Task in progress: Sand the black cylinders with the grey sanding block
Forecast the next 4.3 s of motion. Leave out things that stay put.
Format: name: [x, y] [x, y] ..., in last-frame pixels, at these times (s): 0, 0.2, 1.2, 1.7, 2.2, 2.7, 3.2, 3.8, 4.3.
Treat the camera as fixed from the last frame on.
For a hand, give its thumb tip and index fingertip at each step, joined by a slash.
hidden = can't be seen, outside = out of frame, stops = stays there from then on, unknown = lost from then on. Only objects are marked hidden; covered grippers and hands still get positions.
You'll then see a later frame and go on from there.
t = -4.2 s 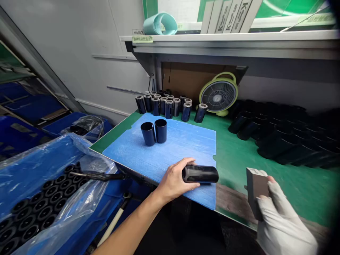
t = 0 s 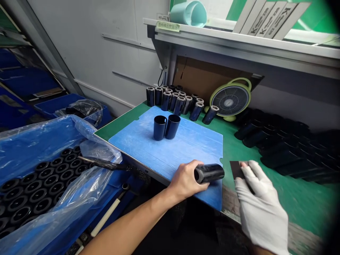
grey sanding block: [237, 171] [208, 178] [237, 173] [224, 178] [211, 183] [211, 179] [249, 176] [211, 161] [211, 163]
black cylinder: [209, 173] [208, 170] [210, 174] [209, 173] [207, 174] [209, 174] [210, 175] [201, 175] [200, 176]
left hand: [208, 185]/[206, 168] [206, 180]/[206, 169] [208, 186]/[207, 168] [209, 186]/[209, 169] [206, 184]/[209, 169] [207, 182]/[210, 170] [208, 188]/[208, 168] [207, 183]/[208, 174] [209, 186]/[209, 174]
right hand: [232, 178]/[230, 167] [210, 177]/[210, 171] [235, 177]/[232, 165] unknown

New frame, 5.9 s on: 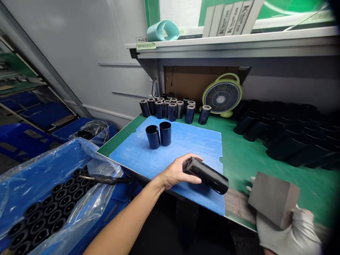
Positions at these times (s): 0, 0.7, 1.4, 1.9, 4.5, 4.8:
grey sanding block: [273, 199] [256, 192] [207, 165] [225, 203] [226, 183] [222, 182]
black cylinder: [208, 176] [204, 165] [200, 154] [203, 163] [207, 182] [207, 184]
left hand: [202, 184]/[204, 161] [196, 138]/[205, 149] [196, 141]/[204, 149] [196, 140]/[203, 148] [208, 193]/[207, 173] [207, 193]/[207, 174]
right hand: [263, 204]/[278, 182] [247, 203]/[263, 186] [207, 192]/[210, 180] [220, 212]/[221, 194] [227, 189]/[224, 173] [222, 181]/[219, 168]

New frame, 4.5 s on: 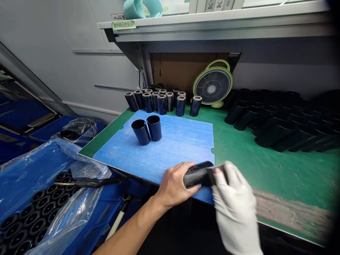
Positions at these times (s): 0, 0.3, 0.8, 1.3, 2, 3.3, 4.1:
grey sanding block: [217, 174] [213, 174] [205, 190] [200, 157] [199, 177] [233, 161] [225, 170]
right hand: [218, 181]/[215, 165] [212, 172]/[209, 160] [203, 181]/[198, 166] [204, 164]/[201, 154] [201, 180]/[198, 164] [232, 167]/[230, 155] [230, 176]/[230, 155]

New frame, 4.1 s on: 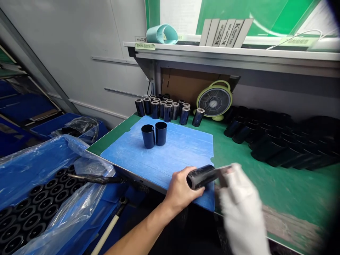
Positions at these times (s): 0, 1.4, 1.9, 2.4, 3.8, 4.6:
grey sanding block: [224, 176] hidden hidden [235, 187] [223, 184] [234, 199]
black cylinder: [202, 177] [206, 119] stops
black cylinder: [148, 136] [148, 136] [148, 136] [145, 137] [212, 187] [199, 171]
black cylinder: hidden [146, 111] [153, 113] stops
left hand: [204, 187]/[201, 171] [149, 111]/[145, 105] [153, 107]/[149, 106] [158, 146]/[152, 140] [214, 203]/[219, 186] [207, 184]/[202, 165]

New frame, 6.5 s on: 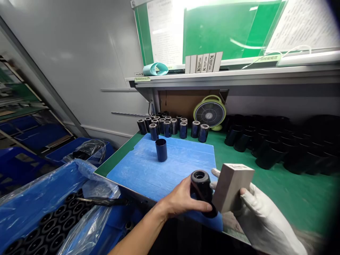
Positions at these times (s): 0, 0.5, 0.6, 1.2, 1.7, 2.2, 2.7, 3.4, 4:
grey sanding block: [232, 188] [229, 171] [226, 171] [203, 173] [204, 165] [208, 164] [241, 193] [191, 162] [192, 163]
black cylinder: [203, 191] [191, 180] [192, 180] [193, 181] [194, 180] [196, 182] [199, 185] [192, 184] [195, 184]
left hand: [215, 210]/[209, 182] [196, 168]/[195, 161] [185, 161]/[194, 161] [184, 160]/[198, 167] [186, 160]/[200, 168] [190, 163]/[204, 172] [189, 164]/[206, 173] [183, 163]/[193, 168] [185, 168]/[194, 167]
right hand: [240, 183]/[223, 172] [226, 179]/[225, 170] [226, 179]/[222, 170] [210, 183]/[211, 163] [210, 182]/[215, 161] [213, 187]/[221, 164] [240, 206]/[257, 181] [200, 178]/[200, 160] [200, 179]/[202, 160]

